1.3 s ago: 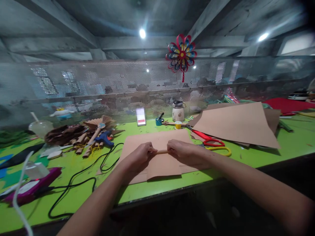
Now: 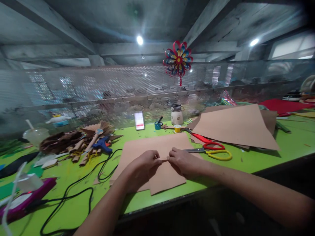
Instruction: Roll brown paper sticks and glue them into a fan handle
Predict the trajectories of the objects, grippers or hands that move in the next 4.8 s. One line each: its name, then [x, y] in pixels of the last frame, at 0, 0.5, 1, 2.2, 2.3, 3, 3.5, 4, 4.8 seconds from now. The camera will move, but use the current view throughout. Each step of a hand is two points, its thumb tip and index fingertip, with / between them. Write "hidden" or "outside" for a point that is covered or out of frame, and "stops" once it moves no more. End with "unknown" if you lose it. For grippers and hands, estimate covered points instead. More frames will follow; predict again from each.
small pleated brown paper sheet: [165, 176] [162, 170] [164, 169] [167, 172] [166, 172] [166, 166] [168, 164] [169, 163] [168, 157]
left hand: [162, 162]/[160, 164] [160, 158]/[155, 158] [161, 155]/[160, 160] [165, 157]/[161, 162] [163, 157]/[159, 162] [158, 157]/[153, 161] [159, 154]/[155, 159] [159, 154]/[155, 159] [159, 151]/[159, 153]
right hand: [174, 165]/[172, 166] [160, 156]/[163, 160] [166, 157]/[168, 160] [164, 158]/[165, 161] [165, 158]/[168, 161] [169, 149]/[174, 151] [169, 144]/[173, 146] [170, 144]/[173, 146] [173, 133]/[170, 140]

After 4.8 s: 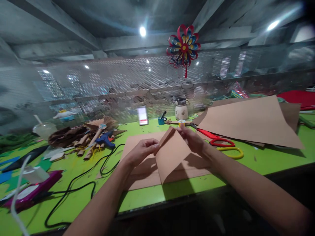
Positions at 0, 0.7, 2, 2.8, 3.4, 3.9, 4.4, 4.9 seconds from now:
small pleated brown paper sheet: [171, 153] [155, 155] [168, 169] [169, 168] [169, 168] [169, 169] [168, 168] [171, 171]
left hand: [160, 147]/[161, 149] [168, 160]/[172, 160] [164, 156]/[164, 156] [162, 156]/[163, 157] [162, 156]/[164, 158] [163, 156]/[163, 161] [163, 156]/[161, 161] [161, 157]/[163, 161]
right hand: [176, 128]/[173, 136] [171, 150]/[167, 150] [169, 155]/[168, 156] [174, 155]/[173, 158] stops

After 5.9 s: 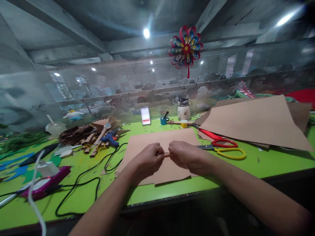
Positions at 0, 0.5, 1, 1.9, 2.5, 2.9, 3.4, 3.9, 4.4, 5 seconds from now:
small pleated brown paper sheet: [170, 168] [163, 169] [163, 167] [166, 168] [166, 169] [166, 170] [165, 166] stops
left hand: [165, 154]/[163, 159] [162, 150]/[160, 157] [164, 151]/[161, 158] [167, 154]/[165, 160] [168, 155]/[164, 161] [167, 156]/[165, 161] [162, 154]/[159, 158] [161, 152]/[160, 155] [160, 153]/[160, 155] [159, 152]/[154, 155]
right hand: [174, 155]/[174, 158] [167, 153]/[167, 154] [168, 151]/[166, 152] [169, 154]/[177, 155] [170, 156]/[178, 157] [169, 159]/[174, 160] [170, 157]/[174, 157] [173, 156]/[172, 156] stops

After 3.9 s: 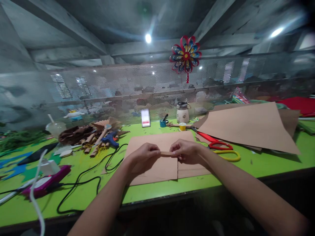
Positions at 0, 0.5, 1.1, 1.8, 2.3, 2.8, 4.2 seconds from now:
small pleated brown paper sheet: [163, 166] [163, 165] [163, 165] [167, 166] [170, 161] [161, 152] [166, 167]
left hand: [161, 153]/[160, 156] [160, 153]/[159, 155] [159, 153]/[154, 156] [161, 150]/[155, 155] [161, 146]/[164, 145] [164, 143]/[170, 146] [166, 156]/[163, 157]
right hand: [172, 157]/[171, 157] [172, 157]/[171, 157] [173, 156]/[174, 157] [170, 154]/[176, 156] [173, 153]/[163, 141] [170, 146]/[172, 150] [166, 157]/[168, 157]

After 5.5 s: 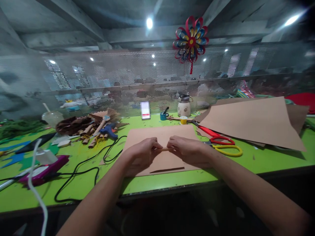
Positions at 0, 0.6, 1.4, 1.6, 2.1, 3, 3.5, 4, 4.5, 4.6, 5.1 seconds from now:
small pleated brown paper sheet: [166, 159] [166, 162] [167, 159] [167, 159] [166, 159] [167, 165] [166, 156] [166, 156] [167, 155] [167, 156] [171, 154]
left hand: [163, 148]/[161, 154] [164, 149]/[162, 154] [161, 150]/[159, 155] [160, 151]/[158, 157] [160, 154]/[162, 156] [164, 153]/[160, 156] [169, 142]/[166, 148] [169, 142]/[165, 149] [170, 143]/[171, 144] [170, 143]/[170, 146] [169, 144]/[166, 149]
right hand: [173, 150]/[174, 152] [168, 149]/[171, 153] [171, 151]/[174, 152] [172, 151]/[174, 153] [174, 153]/[174, 156] [174, 146]/[172, 149] [176, 142]/[175, 144] [174, 140]/[170, 134] [170, 137]/[173, 144] [171, 138]/[174, 144] [171, 139]/[176, 144]

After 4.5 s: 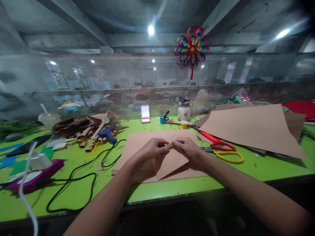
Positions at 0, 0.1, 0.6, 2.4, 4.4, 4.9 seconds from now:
small pleated brown paper sheet: [169, 161] [169, 161] [173, 160] [172, 154] [173, 153] [174, 169]
left hand: [173, 149]/[173, 149] [173, 149]/[172, 151] [171, 149]/[167, 154] [161, 145]/[156, 151] [168, 143]/[173, 142] [171, 157]/[168, 160]
right hand: [172, 143]/[175, 149] [173, 143]/[176, 149] [173, 144]/[178, 149] [177, 138]/[182, 143] [178, 140]/[174, 143] [169, 154]/[172, 158]

